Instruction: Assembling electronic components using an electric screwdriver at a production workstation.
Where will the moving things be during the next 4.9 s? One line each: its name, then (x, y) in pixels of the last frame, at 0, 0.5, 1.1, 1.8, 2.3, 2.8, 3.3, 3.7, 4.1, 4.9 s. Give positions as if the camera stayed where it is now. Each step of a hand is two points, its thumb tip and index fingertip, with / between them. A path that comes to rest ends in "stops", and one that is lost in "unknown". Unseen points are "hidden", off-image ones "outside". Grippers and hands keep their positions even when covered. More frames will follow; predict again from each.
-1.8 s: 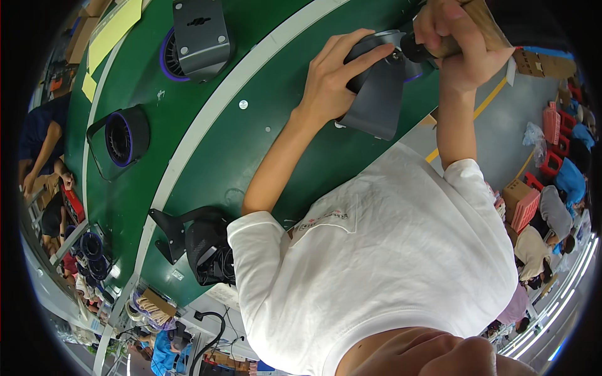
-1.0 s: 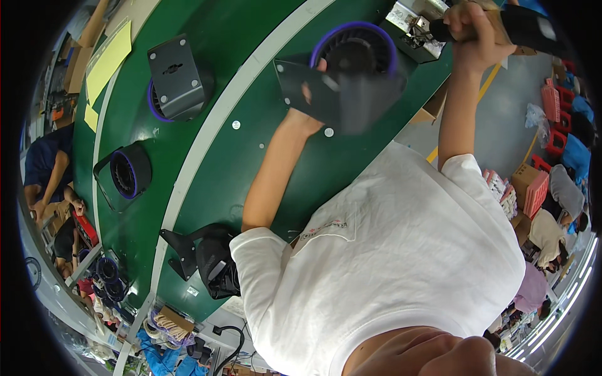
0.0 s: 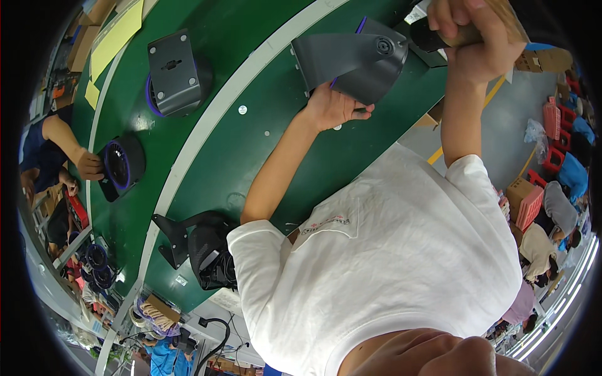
electric screwdriver: (489, 23) (463, 10) (498, 48) (482, 61) (507, 64) (484, 32) (494, 32) (476, 29) (475, 31) (478, 26)
gray fan with purple rim: (356, 64) (355, 64) (249, 11) (188, 49) stops
gray fan with purple rim: hidden hidden hidden outside (320, 2) (361, 75) (378, 76) (379, 79) (374, 78) (352, 60)
left hand: (334, 62)/(376, 83) (333, 62)/(372, 80) (220, 13)/(222, 12) outside outside (350, 67)/(365, 36) (371, 75)/(390, 46) (372, 77)/(387, 47) (366, 71)/(381, 33) (335, 64)/(374, 81)

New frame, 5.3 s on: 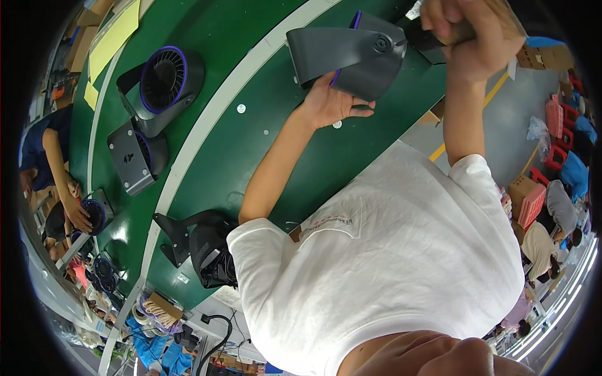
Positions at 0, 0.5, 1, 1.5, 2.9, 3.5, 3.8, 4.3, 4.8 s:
electric screwdriver: (489, 21) (479, 20) (509, 44) (503, 59) (491, 34) (494, 35) (486, 37) (525, 55) (498, 35)
gray fan with purple rim: (352, 58) (357, 60) (278, 8) (190, 37) stops
gray fan with purple rim: hidden hidden hidden outside (383, 79) (390, 80) (388, 82) (373, 68) (370, 58)
left hand: (331, 59)/(372, 76) (338, 60)/(375, 75) (247, 11)/(254, 14) outside (362, 80)/(394, 56) (374, 79)/(400, 53) (372, 83)/(401, 53) (348, 59)/(368, 58) (349, 61)/(386, 79)

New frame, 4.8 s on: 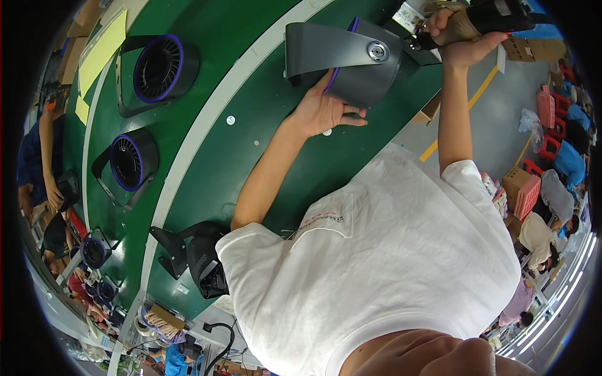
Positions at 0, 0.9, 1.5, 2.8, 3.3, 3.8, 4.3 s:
electric screwdriver: (475, 22) (476, 26) (463, 25) (494, 35) (486, 53) (470, 78) (466, 81)
gray fan with purple rim: (348, 61) (347, 61) (346, 61) (251, 9) (218, 1) stops

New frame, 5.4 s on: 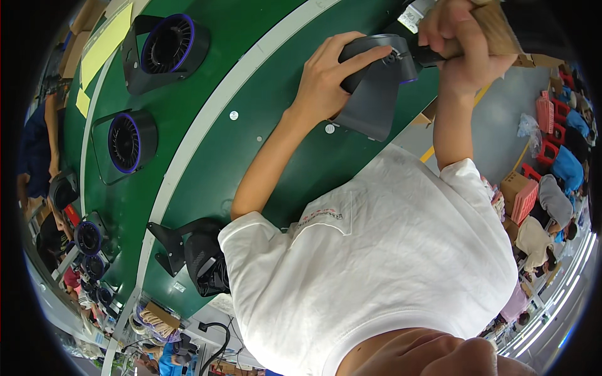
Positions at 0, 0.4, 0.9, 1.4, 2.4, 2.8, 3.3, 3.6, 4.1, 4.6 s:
electric screwdriver: (491, 33) (472, 26) (516, 54) (473, 25) (471, 29) (517, 60) (501, 61) (501, 56) (502, 71) (476, 48)
gray fan with purple rim: (376, 80) (377, 83) (362, 83) (358, 64) (359, 65) (295, 15) (169, 30) stops
gray fan with purple rim: hidden hidden hidden hidden hidden hidden outside outside outside (343, 82)
left hand: (369, 81)/(390, 53) (370, 81)/(392, 53) (351, 63)/(352, 53) (334, 68)/(372, 86) (341, 68)/(374, 86) (263, 13)/(272, 15) outside outside outside (335, 71)/(356, 47)
right hand: outside (427, 6)/outside (493, 29)/(518, 19) (452, 4)/outside (438, 3)/outside (495, 45)/(513, 22) (482, 45)/(493, 31) (479, 42)/(490, 27) (481, 52)/(496, 35) (444, 26)/(472, 16)

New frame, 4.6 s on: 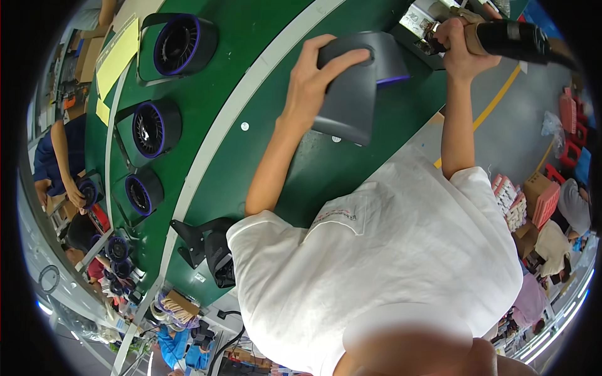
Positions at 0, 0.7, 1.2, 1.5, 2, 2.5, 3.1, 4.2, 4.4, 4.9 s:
electric screwdriver: (489, 39) (475, 27) (471, 28) (460, 22) (520, 45) (490, 20) (460, 9) (524, 46) (513, 38) (499, 30)
gray fan with purple rim: (357, 83) (376, 81) (377, 83) (377, 82) (372, 79) (357, 62) (361, 58) (217, 21) (203, 45) (203, 45)
left hand: (346, 73)/(363, 48) (354, 73)/(385, 50) (357, 75)/(388, 50) (356, 75)/(386, 50) (366, 71)/(353, 31) (337, 65)/(375, 81) (341, 61)/(378, 78) (188, 16)/(198, 15) (158, 2)/outside outside

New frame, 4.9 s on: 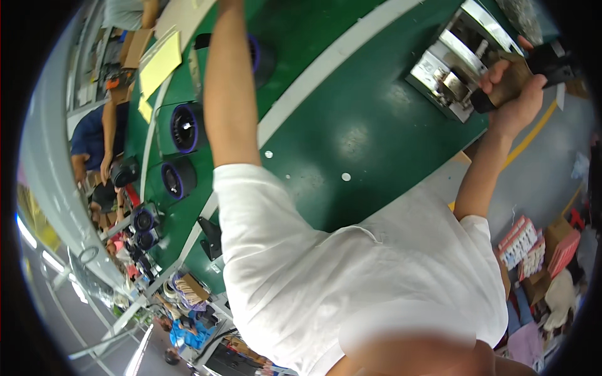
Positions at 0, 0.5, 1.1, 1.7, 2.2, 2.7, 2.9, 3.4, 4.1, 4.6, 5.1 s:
electric screwdriver: (522, 75) (529, 102) (503, 70) (463, 98) (478, 93) (533, 91) (519, 84) (529, 90) (470, 90) (486, 92) (529, 96)
gray fan with purple rim: (294, 15) (296, 49) (370, 126) (391, 136) (393, 137) (379, 126) (376, 109) (374, 107) (382, 114) (357, 105) (238, 41)
left hand: outside outside (381, 112)/(386, 89) (403, 128)/(413, 105) (403, 126)/(416, 106) (372, 101)/(393, 102) (367, 101)/(399, 118) (367, 98)/(405, 118) (369, 97)/(404, 122) (343, 84)/(375, 92) (201, 36)/(205, 29)
right hand: (546, 79)/(513, 37) (556, 150)/(523, 60) (539, 90)/(499, 25) (561, 146)/(458, 7) (551, 133)/(470, 36) (562, 136)/(536, 48) (538, 120)/(519, 58) (540, 84)/(518, 15) (521, 100)/(461, 51) (548, 147)/(472, 29) (556, 118)/(516, 53)

